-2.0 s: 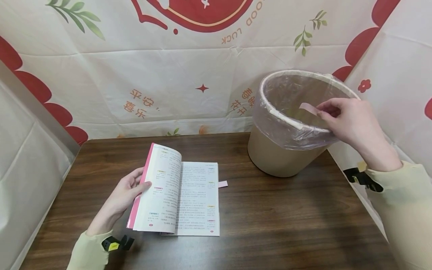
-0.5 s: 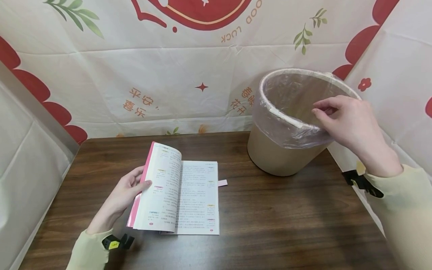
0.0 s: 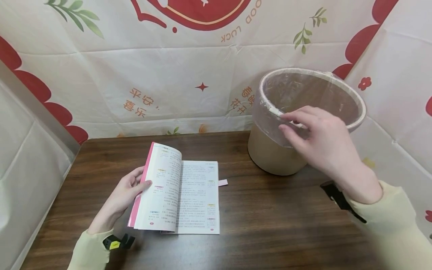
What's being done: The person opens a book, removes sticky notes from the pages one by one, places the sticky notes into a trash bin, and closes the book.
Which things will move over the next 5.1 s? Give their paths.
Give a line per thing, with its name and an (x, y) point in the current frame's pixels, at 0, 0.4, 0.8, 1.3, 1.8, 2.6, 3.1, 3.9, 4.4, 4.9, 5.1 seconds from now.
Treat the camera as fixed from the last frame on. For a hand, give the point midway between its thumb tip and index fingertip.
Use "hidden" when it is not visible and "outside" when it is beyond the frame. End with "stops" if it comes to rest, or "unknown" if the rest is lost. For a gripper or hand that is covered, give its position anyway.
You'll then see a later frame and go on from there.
right hand: (289, 124) (263, 141) (247, 154) (237, 166) (232, 173) (228, 182) (227, 181) (227, 182) (227, 182) (227, 180) (226, 178)

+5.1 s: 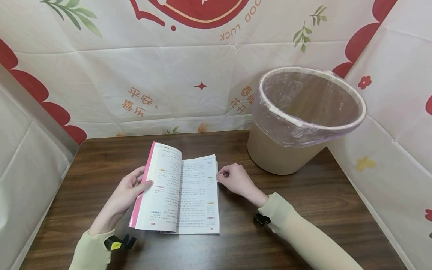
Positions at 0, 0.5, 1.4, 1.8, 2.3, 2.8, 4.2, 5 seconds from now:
pink-edged paperback book: (178, 191) (179, 191) (181, 190) (183, 191) (186, 191) (191, 192) stops
pink sticky note strip: (218, 176) (218, 174) (216, 171) (214, 170) (209, 168) (204, 167) (198, 168) (196, 167)
left hand: (160, 175) (161, 175) (167, 175) (171, 175) (178, 176) (189, 177) (200, 177) (199, 179)
right hand: (225, 178) (224, 177) (221, 175) (218, 174) (212, 172) (208, 172) (203, 172) (202, 172)

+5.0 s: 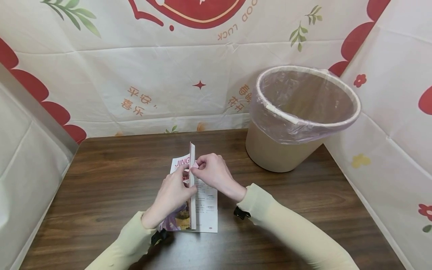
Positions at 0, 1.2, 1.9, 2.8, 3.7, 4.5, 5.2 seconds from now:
pink-edged paperback book: (192, 191) (190, 191) (190, 192) (186, 190) (177, 189) stops
pink sticky note strip: (195, 165) (196, 164) (196, 164) (204, 168) (212, 177) (212, 181) (213, 182)
left hand: (198, 177) (196, 175) (195, 174) (183, 171) (163, 170) (158, 170) (156, 171)
right hand: (200, 169) (201, 168) (201, 167) (209, 171) (222, 176) (223, 179) (223, 181)

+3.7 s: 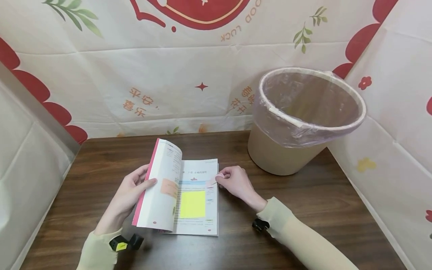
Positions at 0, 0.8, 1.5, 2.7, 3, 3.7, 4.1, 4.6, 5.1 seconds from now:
right hand: (224, 178) (225, 181) (225, 183) (218, 187) (213, 194) (205, 209) (202, 212) stops

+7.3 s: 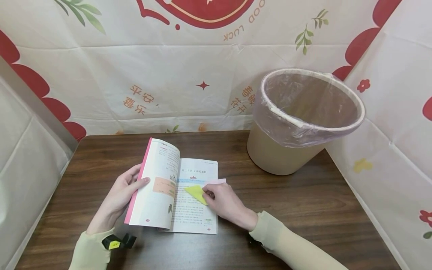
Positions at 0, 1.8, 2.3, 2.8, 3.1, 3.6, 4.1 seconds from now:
yellow square sticky note: (196, 194) (203, 188) (206, 186) (209, 184) (211, 183) (212, 179) (216, 171)
right hand: (209, 194) (217, 188) (220, 186) (223, 184) (225, 183) (227, 180) (230, 172)

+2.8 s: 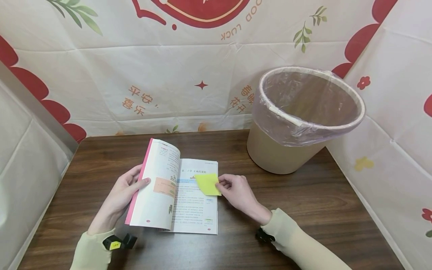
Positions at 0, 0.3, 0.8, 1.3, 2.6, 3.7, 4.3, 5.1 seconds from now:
yellow square sticky note: (209, 184) (211, 183) (212, 179) (215, 171) (254, 119) (319, 88) (316, 99) (313, 112)
right hand: (223, 184) (225, 183) (227, 180) (230, 172) (274, 122) (339, 90) (337, 100) (331, 109)

